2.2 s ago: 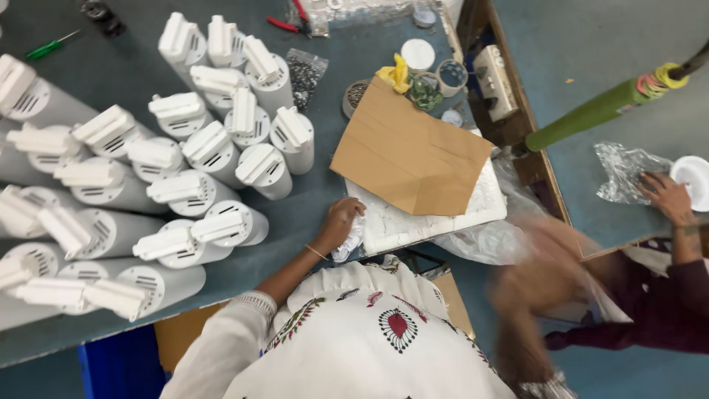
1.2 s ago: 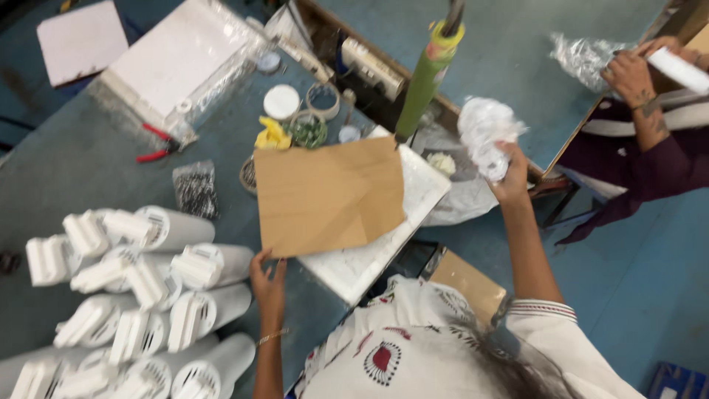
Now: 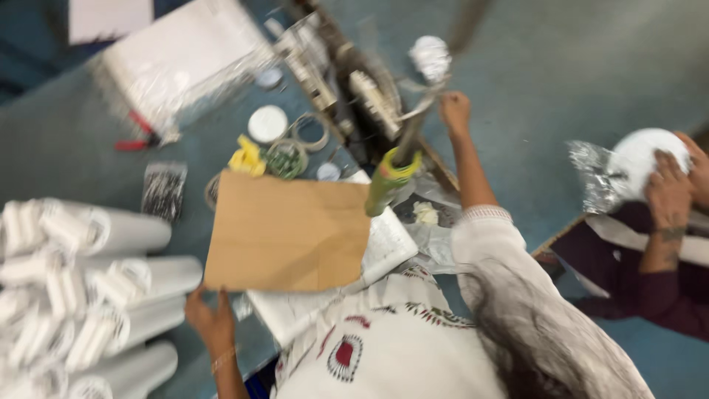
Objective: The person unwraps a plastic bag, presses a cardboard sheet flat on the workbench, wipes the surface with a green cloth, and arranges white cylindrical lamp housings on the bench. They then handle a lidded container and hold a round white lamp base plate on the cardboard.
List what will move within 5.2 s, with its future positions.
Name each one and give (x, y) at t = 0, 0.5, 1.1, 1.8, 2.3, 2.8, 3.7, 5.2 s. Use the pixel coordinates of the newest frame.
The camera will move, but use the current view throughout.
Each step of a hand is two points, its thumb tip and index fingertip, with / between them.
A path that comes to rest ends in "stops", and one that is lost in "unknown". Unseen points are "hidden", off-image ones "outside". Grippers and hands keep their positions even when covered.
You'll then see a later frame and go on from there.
brown cardboard sheet: (288, 233) (274, 229) (254, 271) (234, 269) (224, 275) stops
left hand: (225, 291)/(204, 287) (196, 252)/(174, 243) (212, 341)/(165, 301) (228, 306)/(198, 277) (221, 309)/(198, 280) (221, 315)/(197, 287) (224, 312)/(204, 284) (220, 316)/(198, 287)
right hand: (440, 91)/(442, 94) (353, 235)/(354, 231) (317, 227)/(314, 208) (257, 254)/(253, 226) (257, 256)/(254, 227) (269, 238)/(286, 214) (265, 233)/(274, 208) (272, 277)/(280, 254)

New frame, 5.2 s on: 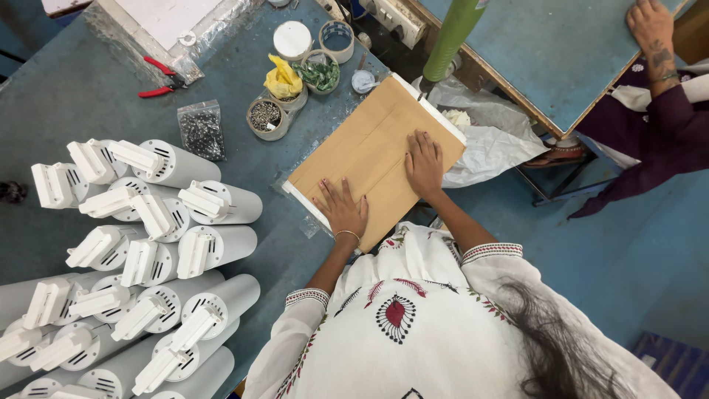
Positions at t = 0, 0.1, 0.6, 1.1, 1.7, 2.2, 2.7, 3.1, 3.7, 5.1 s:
left hand: (363, 198)/(342, 177) (364, 198)/(342, 177) (364, 193)/(343, 173) (388, 225)/(388, 188) (379, 229)/(389, 193) (378, 231)/(385, 195) stops
right hand: (407, 154)/(410, 134) (406, 154)/(410, 134) (410, 167)/(412, 146) (408, 167)/(409, 144) (403, 167)/(404, 145) (401, 169)/(402, 147) (410, 159)/(405, 154) stops

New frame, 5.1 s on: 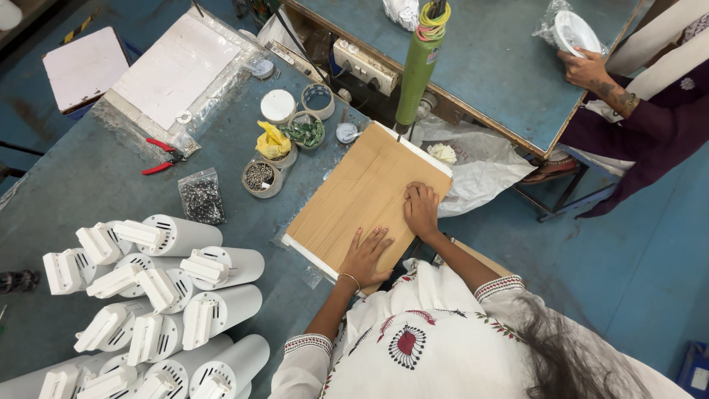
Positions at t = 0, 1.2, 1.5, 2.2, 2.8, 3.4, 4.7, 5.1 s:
green patterned cloth: (304, 131) (304, 131) (304, 131) (304, 131) (301, 128) (301, 119) (331, 124) (334, 228)
left hand: (391, 273)/(391, 239) (387, 265)/(386, 237) (372, 242)/(359, 218) (370, 255)/(354, 234) (380, 280)/(368, 242) (369, 252)/(358, 228) (319, 156)/(296, 145) (331, 227)/(315, 218)
right hand: (408, 201)/(407, 196) (401, 196)/(402, 189) (397, 181)/(391, 187) (372, 202)/(375, 211) (306, 143)/(304, 130) (302, 99)/(303, 104) (338, 120)/(327, 108) (290, 128)/(276, 107)

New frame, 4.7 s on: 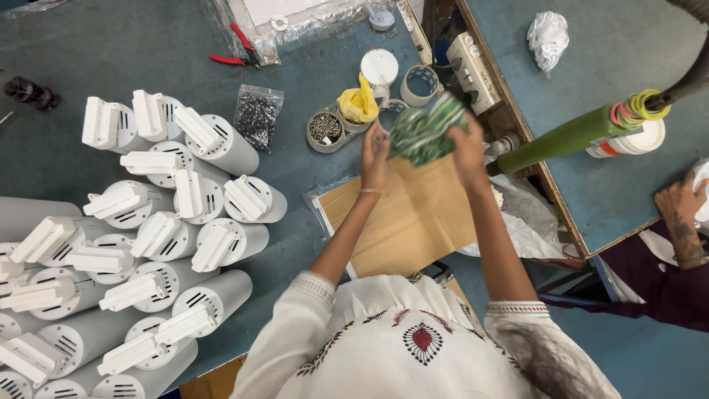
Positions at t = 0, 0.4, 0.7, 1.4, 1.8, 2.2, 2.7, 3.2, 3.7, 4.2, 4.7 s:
green patterned cloth: (427, 130) (366, 224) (376, 236) (371, 238) (362, 233) (363, 234) (364, 235) (364, 235) (362, 230) (330, 115) hidden
white lidded tub with orange label: (628, 135) (628, 135) (628, 135) (628, 135) (628, 135) (628, 135) (640, 131) (634, 138) (618, 184) (574, 243) (429, 196)
left hand: (392, 151)/(376, 125) (362, 220)/(353, 204) (368, 231)/(362, 216) (363, 233)/(355, 215) (356, 231)/(348, 214) (356, 230)/(350, 214) (359, 230)/(351, 216) (358, 231)/(350, 215) (358, 227)/(336, 205) (376, 273)/(362, 226) (378, 283)/(366, 228)
right hand: (441, 134)/(437, 115) (385, 109)/(384, 82) (387, 92)/(386, 87) (400, 139)/(401, 130) (526, 188)/(523, 183) (665, 135)/(617, 149) (653, 131)/(638, 142) (646, 138)/(625, 150) (639, 194)/(609, 199) (612, 266)/(607, 267) (468, 210)/(466, 210)

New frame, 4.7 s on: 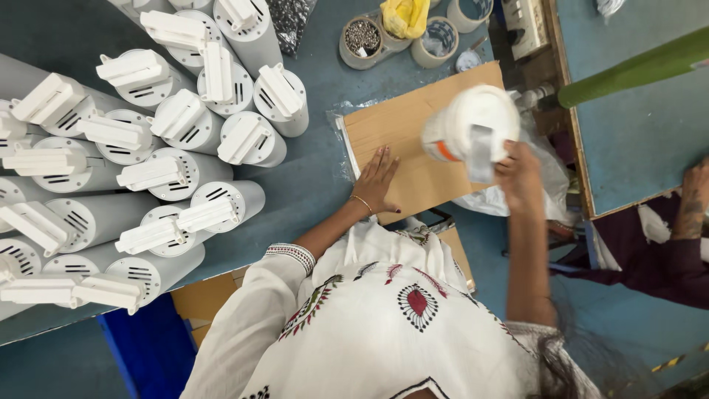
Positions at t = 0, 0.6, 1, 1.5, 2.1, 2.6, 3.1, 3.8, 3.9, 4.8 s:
brown cardboard sheet: (419, 144) (419, 144) (419, 144) (419, 144) (423, 152) (425, 151) (426, 145) (439, 141) (439, 142) (430, 146)
white lidded tub with orange label: (474, 125) (469, 97) (474, 101) (476, 99) (477, 100) (477, 101) (469, 102) (423, 109) (421, 110) (398, 104)
left hand: (399, 213)/(396, 156) (398, 211)/(395, 153) (397, 212)/(394, 154) (395, 212)/(395, 155) (379, 182)/(363, 145) (364, 159)/(359, 147) (365, 158)/(360, 148) (362, 159)/(358, 150) (363, 158)/(359, 150) (344, 120)/(334, 116)
right hand: (512, 144)/(508, 145) (494, 112)/(486, 120) (500, 114)/(494, 121) (505, 105)/(498, 110) (516, 144)/(521, 138) (464, 135)/(474, 110) (450, 129)/(461, 108) (401, 136)/(433, 106) (398, 137)/(433, 108) (441, 135)/(437, 111)

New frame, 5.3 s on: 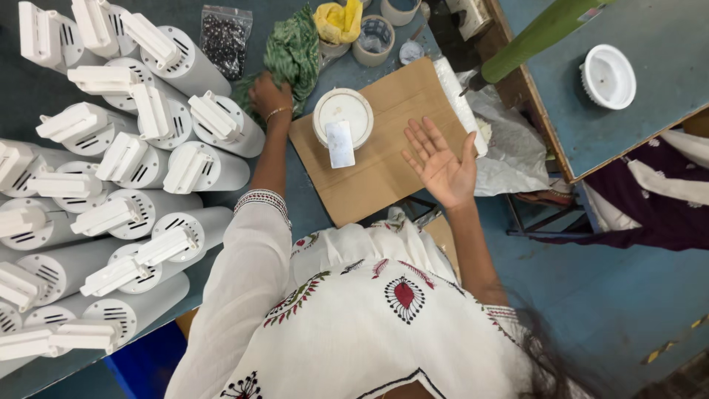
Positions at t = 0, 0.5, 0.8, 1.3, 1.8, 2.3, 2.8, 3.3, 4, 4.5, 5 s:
green patterned cloth: (290, 58) (347, 52) (227, 115) (255, 199) (351, 191) (414, 76) (402, 93) stops
white cylindrical lamp housing: (191, 235) (191, 235) (191, 235) (191, 235) (191, 235) (191, 235) (191, 235) (180, 208) (181, 194) (177, 173) (160, 153)
white cylindrical lamp housing: (203, 170) (203, 170) (203, 170) (203, 170) (203, 170) (203, 170) (203, 170) (189, 149) (190, 146) (169, 124) (158, 104)
white cylindrical lamp housing: (225, 124) (225, 124) (225, 124) (225, 124) (225, 124) (225, 124) (225, 124) (217, 102) (217, 99) (189, 72) (177, 51)
white cylindrical lamp housing: (128, 213) (128, 213) (128, 213) (128, 213) (128, 213) (128, 213) (128, 213) (128, 213) (113, 195) (118, 183) (101, 164)
left hand: (289, 78)/(271, 66) (336, 64)/(317, 38) (231, 140)/(214, 110) (214, 197)/(243, 166) (314, 230)/(310, 245) (304, 192)/(282, 207) (247, 200)/(208, 230) (237, 200)/(184, 208) (244, 186)/(167, 214) (240, 169)/(167, 206) (228, 150)/(151, 190)
right hand: (477, 132)/(422, 119) (368, 105)/(363, 92) (286, 173)/(266, 152) (311, 240)/(277, 195) (379, 189)/(356, 189) (412, 107)/(414, 67) (352, 109)/(340, 77) (238, 169)/(261, 105) (241, 168)/(262, 108) (222, 151)/(236, 84) (214, 138)/(224, 63)

